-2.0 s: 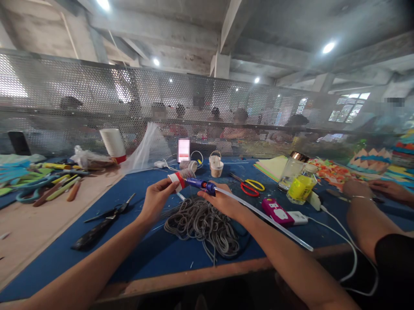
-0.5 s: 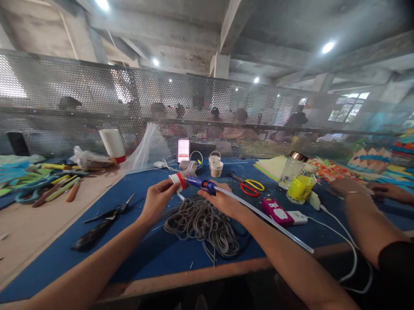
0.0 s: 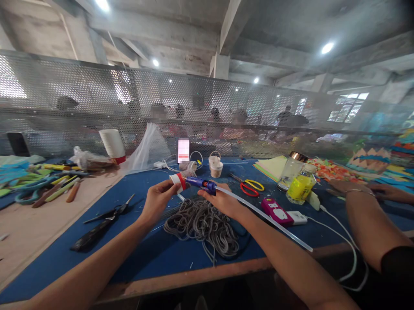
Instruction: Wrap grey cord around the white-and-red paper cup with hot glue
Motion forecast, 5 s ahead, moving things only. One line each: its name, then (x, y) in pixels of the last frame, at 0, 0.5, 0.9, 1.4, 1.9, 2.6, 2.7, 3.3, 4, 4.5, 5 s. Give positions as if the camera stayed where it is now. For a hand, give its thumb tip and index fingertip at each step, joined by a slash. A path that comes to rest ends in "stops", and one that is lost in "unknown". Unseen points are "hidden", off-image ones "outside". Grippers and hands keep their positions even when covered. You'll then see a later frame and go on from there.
white-and-red paper cup wrapped with cord: (181, 179) (183, 181) (182, 181) (182, 181) (186, 183) (190, 183) (190, 183) (189, 184) (197, 194) stops
blue hot glue gun: (205, 185) (202, 180) (215, 174) (228, 181) (229, 182) stops
left hand: (181, 184)/(184, 182) (180, 183)/(180, 184) (177, 181)/(178, 182) (178, 182)/(179, 183) (181, 184)/(183, 184) (184, 186)/(186, 183) (183, 186)/(185, 184) (184, 187)/(187, 184) (194, 197)/(196, 195) stops
right hand: (200, 193)/(205, 191) (205, 192)/(204, 179) (220, 183)/(221, 173) (231, 186)/(235, 181) (232, 186)/(236, 181) (195, 199)/(196, 193) (196, 199)/(197, 197) (197, 193)/(198, 194) (202, 187)/(200, 188) stops

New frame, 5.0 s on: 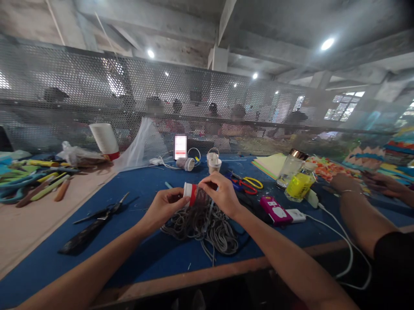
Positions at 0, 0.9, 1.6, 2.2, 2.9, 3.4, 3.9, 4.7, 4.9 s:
white-and-red paper cup wrapped with cord: (196, 195) (197, 197) (197, 198) (197, 199) (198, 201) (199, 202) (195, 188) (190, 188) (189, 186)
left hand: (192, 199)/(195, 196) (192, 200)/(196, 198) (193, 201)/(196, 200) (193, 202)/(198, 199) (194, 202)/(199, 200) (193, 202)/(199, 200) (189, 195)/(193, 191) (185, 189)/(188, 189) (185, 188)/(188, 186)
right hand: (202, 184)/(200, 186) (201, 185)/(200, 188) (201, 186)/(200, 188) (200, 187)/(201, 190) (200, 188)/(201, 190) (200, 187)/(201, 189) (211, 174)/(206, 174) (201, 186)/(198, 177) (203, 184)/(200, 183)

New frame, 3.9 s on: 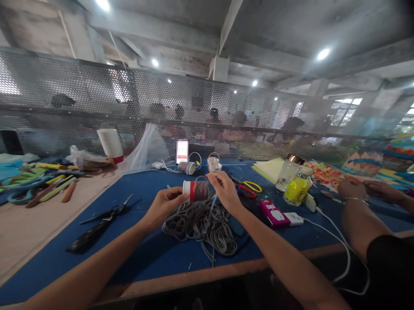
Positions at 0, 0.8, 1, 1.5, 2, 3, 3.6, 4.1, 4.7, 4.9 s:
white-and-red paper cup wrapped with cord: (196, 190) (191, 190) (191, 189) (182, 180) stops
blue hot glue gun: (236, 186) (236, 186) (236, 186) (236, 186) (228, 184) (208, 178) (201, 187) stops
left hand: (190, 197)/(193, 193) (187, 191)/(189, 191) (186, 190)/(189, 188) (177, 183)/(178, 181) stops
right hand: (211, 177)/(206, 177) (201, 189)/(199, 180) (203, 186)/(201, 186) (224, 174)/(223, 171) (233, 190)/(235, 184) (204, 187)/(204, 189) (198, 196)/(204, 199) stops

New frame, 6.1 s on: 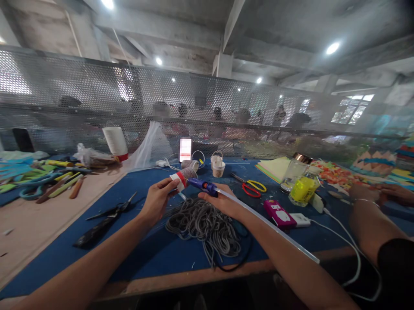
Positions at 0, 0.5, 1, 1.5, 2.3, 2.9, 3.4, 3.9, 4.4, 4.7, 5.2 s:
white-and-red paper cup wrapped with cord: (184, 178) (183, 179) (183, 180) (184, 181) (185, 180) (188, 181) (189, 181) (191, 178) (191, 180) (191, 179) (195, 187)
blue hot glue gun: (205, 186) (205, 186) (206, 186) (206, 185) (229, 173) (234, 180) (234, 181) (237, 182) stops
left hand: (180, 180)/(182, 179) (181, 180)/(183, 179) (182, 181)/(184, 180) (183, 183)/(186, 180) (181, 181)/(181, 181) (182, 182)/(184, 183) (184, 184)/(186, 182) (187, 186)/(188, 181) (187, 186)/(188, 182) (187, 186)/(189, 182) (193, 191)/(195, 187)
right hand: (202, 195)/(209, 199) (202, 194)/(210, 199) (202, 194)/(210, 198) (202, 195)/(209, 199) (232, 181)/(235, 174) (240, 184)/(242, 179) (235, 181)/(236, 175) (193, 205)/(191, 198) (195, 197)/(196, 192) (195, 200)/(195, 200) (204, 191)/(200, 189)

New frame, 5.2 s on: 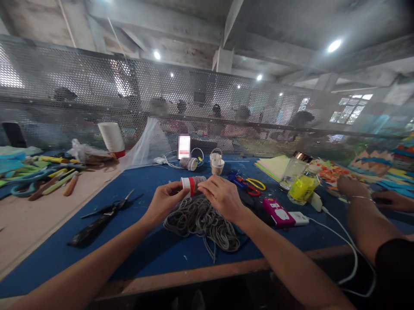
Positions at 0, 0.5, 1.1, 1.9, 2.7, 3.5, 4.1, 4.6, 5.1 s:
white-and-red paper cup wrapped with cord: (193, 185) (197, 193) (198, 194) (199, 195) (200, 196) (199, 196) (200, 198) (200, 199) (201, 201)
left hand: (192, 189)/(194, 185) (196, 196)/(198, 194) (196, 197)/(198, 196) (195, 199)/(198, 196) (194, 199)/(197, 197) (194, 199)/(197, 196) (195, 200)/(197, 200) (195, 201)/(197, 200) (196, 202)/(199, 204)

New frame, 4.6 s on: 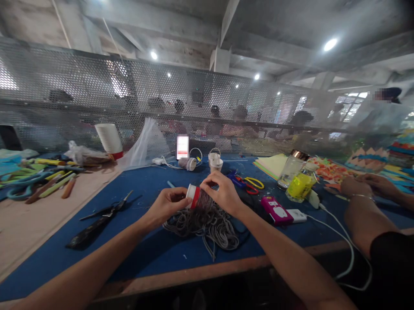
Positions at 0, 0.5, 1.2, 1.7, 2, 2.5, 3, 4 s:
white-and-red paper cup wrapped with cord: (199, 199) (200, 201) (201, 202) (202, 202) (202, 201) (195, 184) (194, 188) (188, 179)
left hand: (194, 201)/(196, 200) (194, 202)/(198, 203) (194, 204)/(198, 205) (195, 204)/(197, 207) (195, 204)/(198, 207) (188, 192)/(193, 188) (188, 191)/(191, 193) (187, 192)/(187, 195)
right hand: (203, 185)/(202, 187) (203, 187)/(203, 189) (204, 187)/(204, 189) (204, 187)/(205, 189) (205, 186)/(204, 187) (204, 182)/(202, 173) (205, 181)/(200, 172) (219, 171)/(217, 171)

